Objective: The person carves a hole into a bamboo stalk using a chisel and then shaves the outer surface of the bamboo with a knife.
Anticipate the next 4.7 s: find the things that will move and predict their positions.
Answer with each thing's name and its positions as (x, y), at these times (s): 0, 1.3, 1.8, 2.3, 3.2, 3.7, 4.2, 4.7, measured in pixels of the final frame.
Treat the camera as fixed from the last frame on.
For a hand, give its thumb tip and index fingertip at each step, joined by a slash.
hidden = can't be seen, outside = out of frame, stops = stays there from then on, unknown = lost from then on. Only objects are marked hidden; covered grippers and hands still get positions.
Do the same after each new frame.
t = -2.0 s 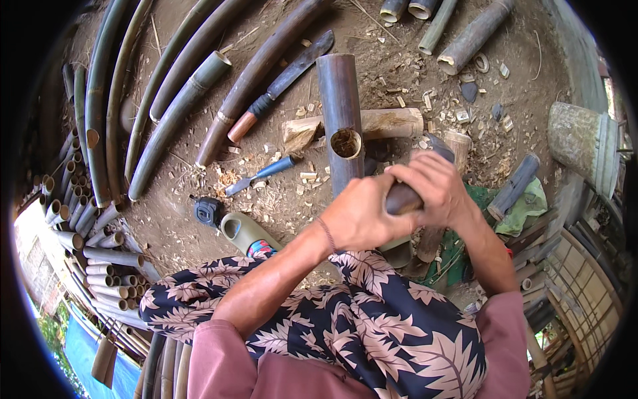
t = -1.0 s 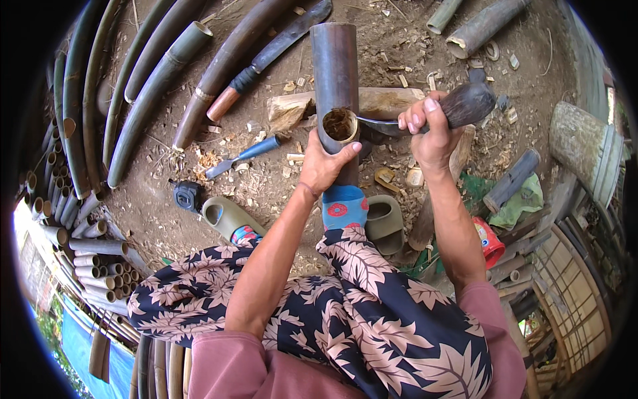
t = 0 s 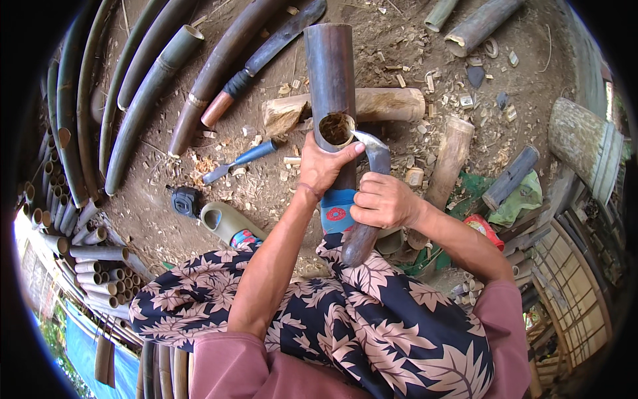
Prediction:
curved carving knife with dark handle: (371, 198) (345, 197) (368, 80) (519, 84) (493, 152) stops
gray-green bamboo pole: (145, 102) (145, 102) (145, 102) (137, 106) hidden hidden outside (473, 359)
left hand: (362, 146)/(336, 130) (342, 141)/(325, 129) (349, 126)/(327, 137) (177, 108)/(154, 98) unknown
right hand: (363, 218)/(360, 209) (346, 190)/(347, 186) (350, 74)/(358, 80) (507, 98)/(523, 86) (433, 210)/(456, 190) (483, 268)/(510, 254) unknown

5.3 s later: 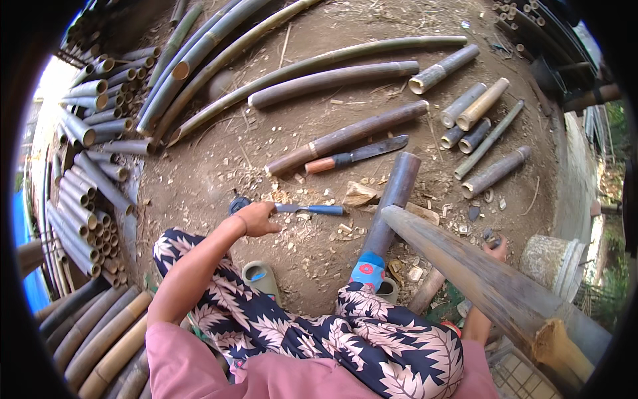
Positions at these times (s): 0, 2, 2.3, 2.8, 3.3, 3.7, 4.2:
thick dark bamboo stalk with carved holes: (390, 211) (390, 211) (390, 211) (390, 211) (377, 250) (357, 272) (362, 260)
gray-green bamboo pole: (483, 279) (463, 261) (497, 283) (327, 103) (288, 109) stops
left hand: (281, 230)/(274, 214) (438, 261)/(451, 225) (477, 316)/(515, 287) (299, 135)/(295, 107) (313, 159)/(314, 141) (337, 257)/(327, 239) (360, 205)/(363, 187)
right hand: (488, 247)/(499, 238) (471, 286)/(498, 239) (555, 378)/(579, 318) (357, 308)/(360, 303) (357, 300)/(363, 298) (310, 338)/(328, 327) (311, 344)/(323, 335)

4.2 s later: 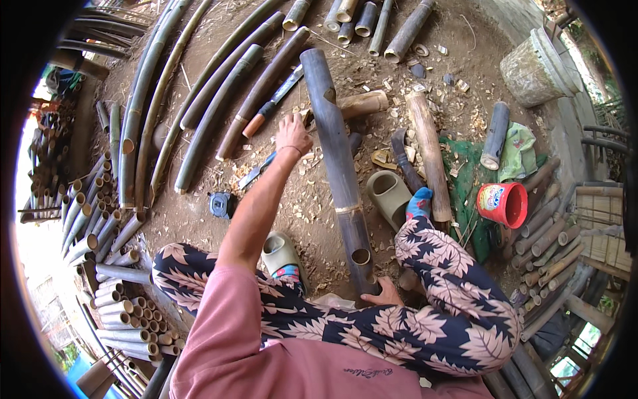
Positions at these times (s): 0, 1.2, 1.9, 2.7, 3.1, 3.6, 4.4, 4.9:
thick dark bamboo stalk with carved holes: (340, 175) (338, 185) (335, 154) (322, 114) stops
machete with orange-brown handle: (276, 99) (276, 99) (272, 100) (279, 109) (270, 121) (478, 145) (399, 121) (364, 117)
left hand: (305, 133)/(298, 118) (238, 112)/(227, 108) (251, 126)/(247, 122) (283, 138)/(267, 132) (268, 150)/(257, 149) (265, 134)/(258, 114) (242, 150)/(220, 137) (332, 111)/(300, 93)
right hand: (363, 298)/(372, 282) (365, 291)/(377, 277) (386, 286)/(394, 276) (403, 175)/(412, 156) (356, 151)/(363, 137) (469, 153)/(458, 143) (397, 139)/(410, 136) (377, 103)/(389, 91)

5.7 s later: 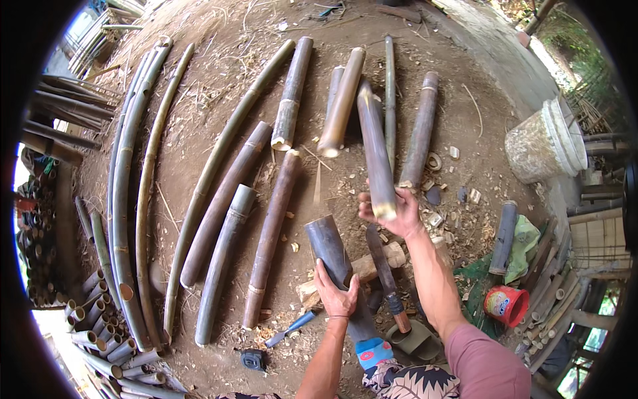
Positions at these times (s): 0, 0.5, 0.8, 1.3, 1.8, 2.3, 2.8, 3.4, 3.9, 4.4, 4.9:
machete with orange-brown handle: (386, 277) (386, 277) (389, 275) (432, 300) (440, 259) (430, 270) (458, 275) (319, 281) (302, 301) stops
short dark brown bamboo pole: (376, 150) (345, 260) (292, 293) outside outside outside (216, 315) (253, 341) stops
short tan bamboo piece: (342, 102) (359, 124) (316, 163) (316, 163) hidden hidden hidden hidden hidden hidden hidden
pale wooden club mallet: (447, 264) (447, 264) (447, 264) (447, 264) (447, 264) (447, 264) (447, 264) (447, 264) (469, 280) (453, 283) (437, 259)
left hand: (360, 276)/(320, 259) (350, 268)/(349, 253) (319, 318)/(305, 298) outside outside outside (255, 329)/(234, 305) (334, 294)/(336, 293) (303, 311)/(277, 313) stops
right hand: (395, 178)/(372, 179) (357, 357)/(345, 330) (395, 306)/(409, 284) (423, 308)/(426, 295) (442, 291)/(440, 283) (450, 267)/(455, 263) (473, 276)/(471, 265) (412, 296)/(436, 267) (465, 300)/(472, 275) (445, 328)/(446, 282) (404, 303)/(420, 253)

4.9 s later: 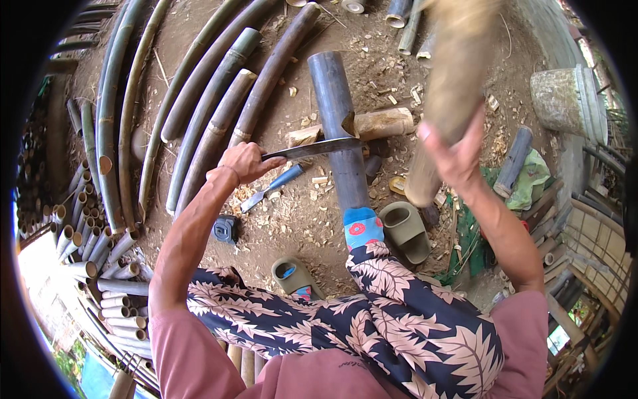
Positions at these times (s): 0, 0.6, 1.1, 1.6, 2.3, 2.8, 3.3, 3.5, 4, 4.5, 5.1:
machete with orange-brown handle: (287, 153) (287, 156) (289, 124) (298, 199) (297, 193) (294, 190) (299, 185) (294, 185) (292, 187) (289, 147) (289, 155)
pale wooden club mallet: (451, 100) (407, 87) (464, 126) (448, 142) (384, 240) (382, 215) (391, 212) (376, 256) (407, 259) (460, 162) (433, 146)
left hand: (286, 163)/(256, 170) (285, 166)/(250, 172) (287, 133)/(248, 126) (279, 208)/(271, 202) (270, 200)/(266, 200) (269, 195)/(264, 196) (273, 194)/(267, 192) (272, 193)/(267, 190) (289, 192)/(271, 189) (279, 159)/(250, 163) (280, 160)/(250, 166)
right hand: (408, 143)/(432, 82) (426, 141)/(442, 88) (448, 152)/(463, 105) (439, 185)/(454, 137) (410, 205)/(397, 175) (410, 221)/(395, 195) (425, 203)/(412, 182) (414, 229)/(404, 206) (431, 263)/(425, 231) (458, 216)/(468, 169) (439, 196)/(447, 144)

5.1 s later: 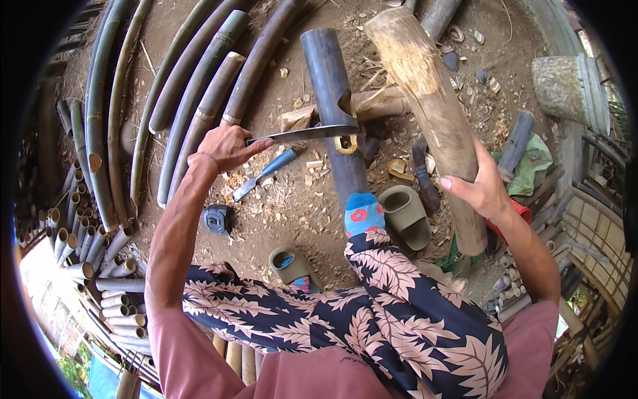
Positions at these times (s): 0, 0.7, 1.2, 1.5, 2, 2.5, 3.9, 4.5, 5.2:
curved carving knife with dark handle: (424, 176) (424, 176) (424, 176) (424, 176) (424, 176) (424, 176) (358, 179) (369, 145) (363, 185)
machete with orange-brown handle: (281, 138) (282, 141) (287, 176) (285, 168) (282, 167) (179, 115) (187, 105) stops
pale wooden club mallet: (441, 125) (389, 106) (409, 104) (390, 172) (391, 157) (476, 154) (472, 139) stops
left hand: (273, 143)/(242, 151) (276, 147)/(242, 161) (269, 188)/(261, 177) (264, 180)/(256, 171) (261, 177)/(255, 172) (194, 124)/(170, 128) (361, 169)/(360, 191) (362, 149)/(375, 161) (363, 242)/(351, 211)
right hand: (446, 180)/(453, 125) (404, 157)/(404, 96) (427, 156)/(438, 94) (414, 163)/(394, 140) (413, 165)/(390, 140) (460, 171)/(477, 155) (364, 203)/(363, 180) (377, 167)/(370, 151) (357, 176)/(356, 187)

